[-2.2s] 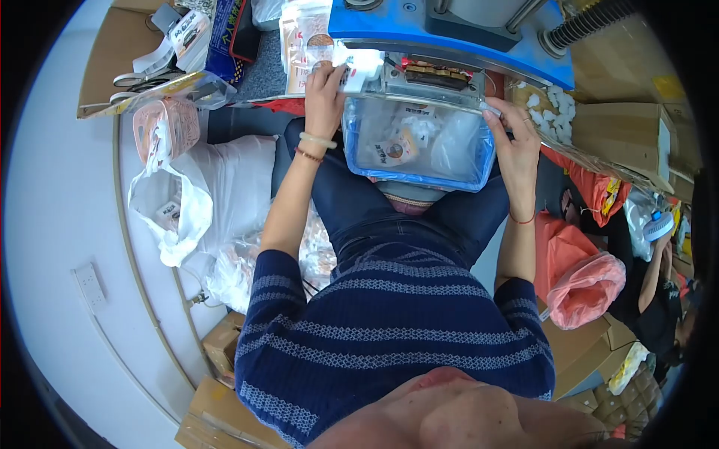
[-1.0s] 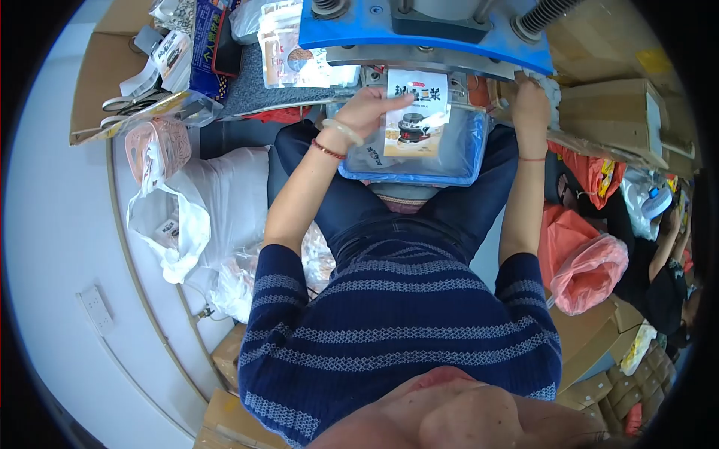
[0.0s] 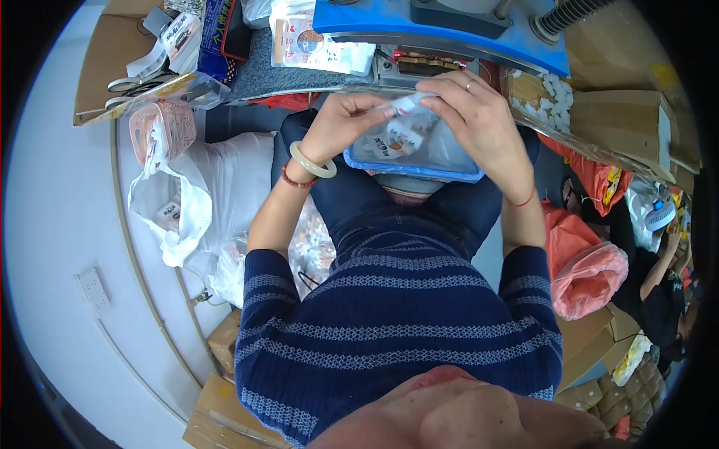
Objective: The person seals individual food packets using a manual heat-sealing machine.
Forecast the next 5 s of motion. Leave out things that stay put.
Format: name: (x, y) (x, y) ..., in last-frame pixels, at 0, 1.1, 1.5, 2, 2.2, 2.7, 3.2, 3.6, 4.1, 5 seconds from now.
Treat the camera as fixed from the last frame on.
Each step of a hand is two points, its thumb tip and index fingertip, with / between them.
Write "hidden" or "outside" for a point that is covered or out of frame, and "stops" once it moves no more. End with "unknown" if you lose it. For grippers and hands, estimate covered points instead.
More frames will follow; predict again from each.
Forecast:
white printed pouch: (395, 109) (427, 105) (427, 105) hidden hidden hidden hidden hidden hidden hidden
white printed pouch: (328, 49) (308, 59) (324, 72) (401, 116) (417, 140) (427, 102) (427, 102) (427, 102) hidden hidden
white printed pouch: hidden hidden hidden hidden hidden hidden (320, 56) (338, 64) (391, 106) (427, 104)
small white plastic spout: hidden hidden (542, 88) (432, 105) (436, 90) hidden hidden hidden hidden hidden
small white plastic spout: hidden hidden hidden hidden hidden hidden hidden (529, 88) (432, 93) hidden
left hand: (386, 118)/(389, 111) (336, 69)/(332, 54) (329, 96)/(341, 79) (401, 124)/(407, 116) (414, 114)/(423, 112) (373, 69)/(368, 69) (330, 70)/(334, 56) (332, 78)/(335, 59) (387, 107)/(387, 98) (368, 78)/(357, 62)
right hand: (429, 105)/(428, 86) (520, 81)/(526, 70) (536, 94)/(538, 84) (439, 107)/(436, 94) (456, 92)/(458, 81) (521, 78)/(523, 61) (528, 79)/(530, 68) (529, 89)/(531, 82) (430, 108)/(433, 89) (532, 78)/(537, 72)

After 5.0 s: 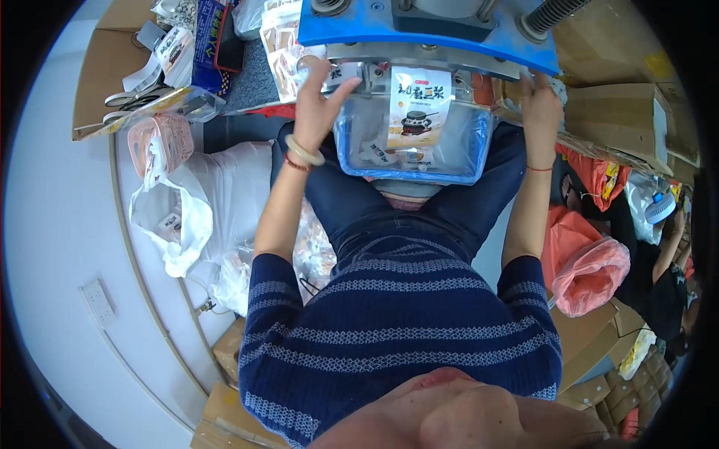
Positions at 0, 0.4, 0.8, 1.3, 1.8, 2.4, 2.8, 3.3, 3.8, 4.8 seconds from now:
white printed pouch: (322, 73) (339, 100) (401, 138) (418, 115) (415, 110) hidden hidden hidden hidden hidden
white printed pouch: hidden hidden (324, 66) (324, 66) (318, 87) (402, 149) (418, 112) (415, 110) hidden hidden
white printed pouch: hidden hidden hidden hidden hidden (325, 70) (325, 70) (343, 93) (411, 151) hidden
white printed pouch: hidden hidden hidden hidden hidden hidden hidden hidden (307, 47) (302, 79)
small white plastic spout: hidden hidden hidden hidden (494, 102) (428, 108) hidden hidden hidden hidden
left hand: (359, 86)/(348, 71) (327, 112)/(332, 99) (392, 141)/(394, 140) (408, 103)/(414, 98) (320, 103)/(331, 86) (400, 134)/(406, 134) (397, 91)/(400, 89) (331, 109)/(337, 95) (405, 135)/(411, 134) (319, 86)/(321, 75)
right hand: (523, 77)/(529, 72) (471, 121)/(469, 108) (428, 114)/(428, 97) (525, 84)/(526, 76) (489, 111)/(494, 102) (436, 106)/(436, 91) (523, 78)/(524, 68) (457, 123)/(456, 107) (437, 105)/(436, 91) (529, 91)/(533, 80)

